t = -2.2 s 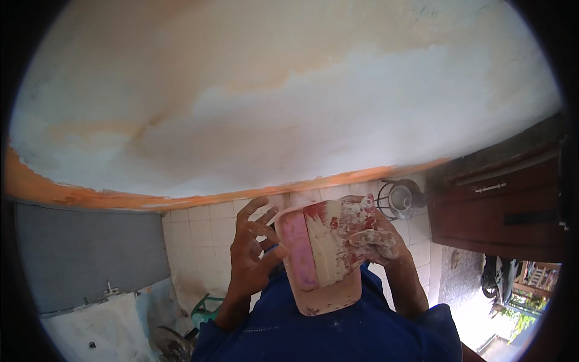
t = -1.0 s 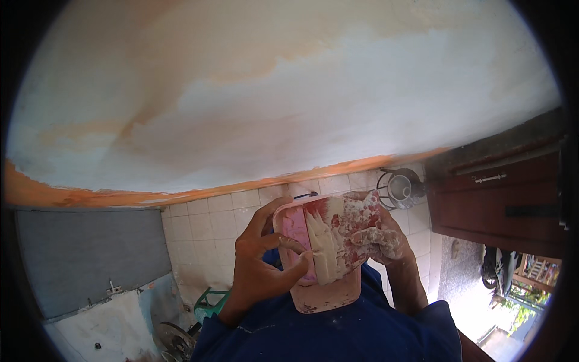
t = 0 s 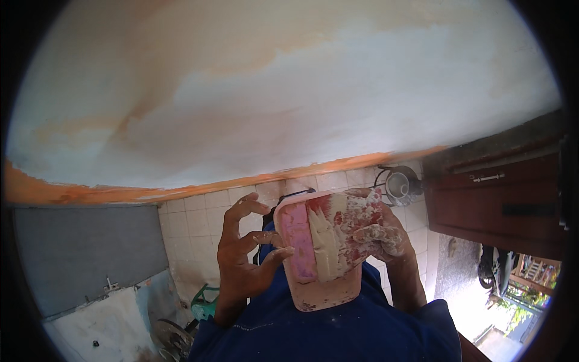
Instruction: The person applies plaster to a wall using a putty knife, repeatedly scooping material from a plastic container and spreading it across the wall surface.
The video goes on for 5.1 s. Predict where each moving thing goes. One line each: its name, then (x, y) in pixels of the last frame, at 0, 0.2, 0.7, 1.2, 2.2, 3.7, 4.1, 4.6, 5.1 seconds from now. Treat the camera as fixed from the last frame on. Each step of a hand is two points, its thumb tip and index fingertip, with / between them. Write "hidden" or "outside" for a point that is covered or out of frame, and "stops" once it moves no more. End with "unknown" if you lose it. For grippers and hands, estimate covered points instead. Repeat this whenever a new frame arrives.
left hand: (294, 251)/(280, 245) (291, 252)/(279, 247) (274, 231)/(278, 228) (279, 237)/(275, 226) (266, 226)/(255, 197) (271, 231)/(262, 202) (269, 229)/(264, 210) (274, 231)/(276, 220) (287, 233)/(286, 225)

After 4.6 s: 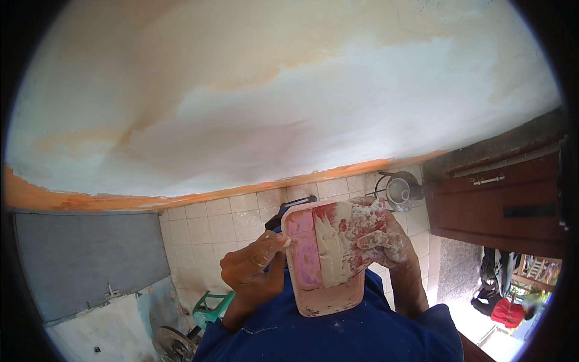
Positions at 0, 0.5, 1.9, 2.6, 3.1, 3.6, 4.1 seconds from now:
pink plastic container: (323, 260) (324, 259) (324, 260) (326, 259) (326, 253) (324, 244) (312, 195)
wide red putty knife: (349, 241) (350, 240) (351, 242) (351, 241) (370, 220) (374, 213) hidden
left hand: (278, 245)/(280, 235) (291, 247)/(290, 239) (301, 256)/(295, 264) (291, 249)/(259, 208) (303, 260)/(299, 214) (298, 249)/(309, 217) (294, 210)/(291, 186)
right hand: (361, 245)/(351, 205) (360, 243)/(352, 205) (360, 246)/(353, 208) (361, 244)/(353, 204) (378, 227)/(376, 207) (389, 214)/(373, 194) unknown

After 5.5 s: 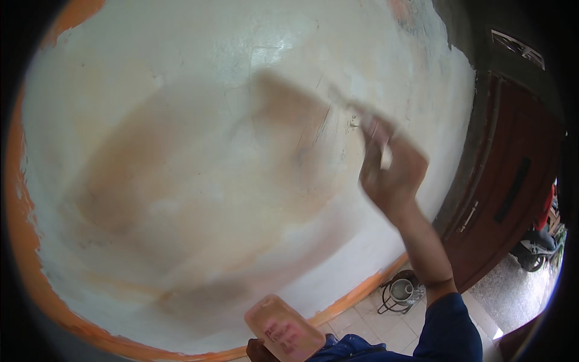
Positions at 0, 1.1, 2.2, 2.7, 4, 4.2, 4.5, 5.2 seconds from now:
wide red putty knife: (355, 109) (283, 216) (279, 208) (290, 179) (307, 149) (288, 252) (310, 131) (308, 143)
left hand: (266, 341)/(269, 331) (265, 343)/(267, 334) (268, 344)/(269, 333) (263, 344)/(268, 329) (261, 345)/(264, 332) (253, 342)/(265, 325) stops
right hand: (362, 136)/(351, 112) (318, 237)/(300, 219) (307, 239)/(289, 221) (310, 218)/(300, 204) (319, 189)/(309, 173) (311, 270)/(298, 260) (327, 175)/(320, 155) (324, 180)/(316, 160)

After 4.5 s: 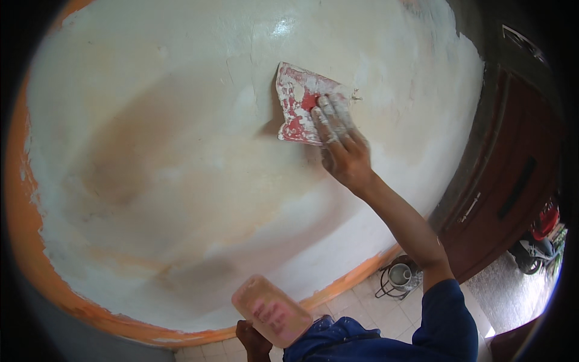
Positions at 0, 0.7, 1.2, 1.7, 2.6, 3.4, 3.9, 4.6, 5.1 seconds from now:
wide red putty knife: (309, 102) (308, 115) (322, 216) (407, 97) (269, 172) (264, 141) (262, 214) (287, 205) (288, 253)
left hand: (249, 323)/(260, 305) (251, 323)/(263, 305) (253, 322)/(264, 306) (262, 324)/(267, 311) (256, 319)/(266, 306) (260, 319)/(267, 307) (261, 321)/(265, 307) (244, 323)/(257, 307) (241, 324)/(256, 307)
right hand: (327, 148)/(319, 126) (323, 154)/(315, 133) (346, 217)/(329, 218) (415, 123)/(420, 103) (302, 201)/(280, 187) (310, 161)/(292, 140) (293, 226)/(271, 219) (315, 228)/(305, 210) (310, 264)/(295, 252)

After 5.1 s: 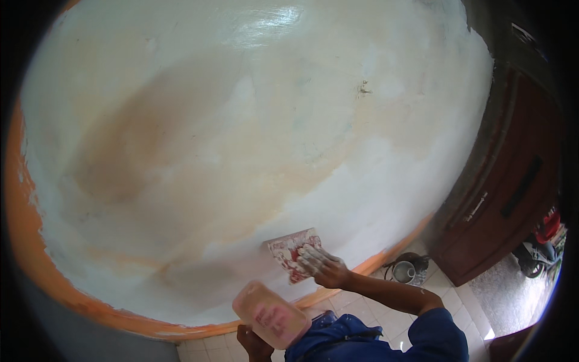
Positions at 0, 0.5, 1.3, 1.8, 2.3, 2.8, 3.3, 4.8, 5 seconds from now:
pink plastic container: (271, 315) (270, 315) (261, 322) (261, 317) (263, 316) (263, 313) (267, 314) (279, 311) (286, 312)
wide red putty knife: (295, 253) (307, 218) (300, 246) (296, 258) (291, 204) (312, 130) (332, 146) (316, 199) (333, 247)
left hand: (245, 324)/(261, 306) (244, 324)/(259, 307) (235, 331)/(249, 312) (237, 326)/(249, 306) (238, 326)/(252, 307) (237, 323)/(250, 304) (240, 324)/(254, 306) (252, 320)/(264, 302) (264, 319)/(272, 304)
right hand: (317, 264)/(303, 252) (320, 236)/(308, 226) (320, 257)/(307, 253) (316, 267)/(303, 262) (306, 231)/(292, 218) (319, 167)/(312, 150) (348, 174)/(335, 162) (331, 219)/(318, 209) (341, 259)/(336, 253)

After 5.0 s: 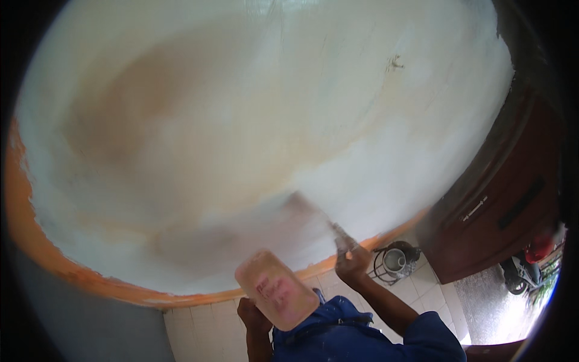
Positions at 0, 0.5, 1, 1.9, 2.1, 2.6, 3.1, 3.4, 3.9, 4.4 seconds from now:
pink plastic container: (276, 291) (293, 288) (285, 290) (278, 292) (278, 291) (274, 291) (280, 297) (278, 305) (264, 297) (263, 296)
wide red putty knife: (333, 227) (348, 259) (325, 281) (294, 306) (285, 320) (286, 325) (280, 327) (279, 334) (325, 295) (300, 313)
left hand: (253, 297)/(262, 282) (275, 300)/(274, 275) (270, 311)/(259, 281) (268, 323)/(263, 295) (268, 327)/(264, 299) (266, 328)/(263, 301) (284, 318)/(281, 292) (287, 321)/(284, 295) (263, 339)/(263, 313) (263, 334)/(264, 309)
right hand: (340, 241)/(335, 234) (364, 259)/(364, 246) (337, 290)/(339, 275) (305, 317)/(309, 295) (299, 330)/(300, 315) (305, 330)/(299, 319) (293, 338)/(285, 324) (291, 341)/(282, 332) (331, 317)/(329, 301) (310, 318)/(312, 311)

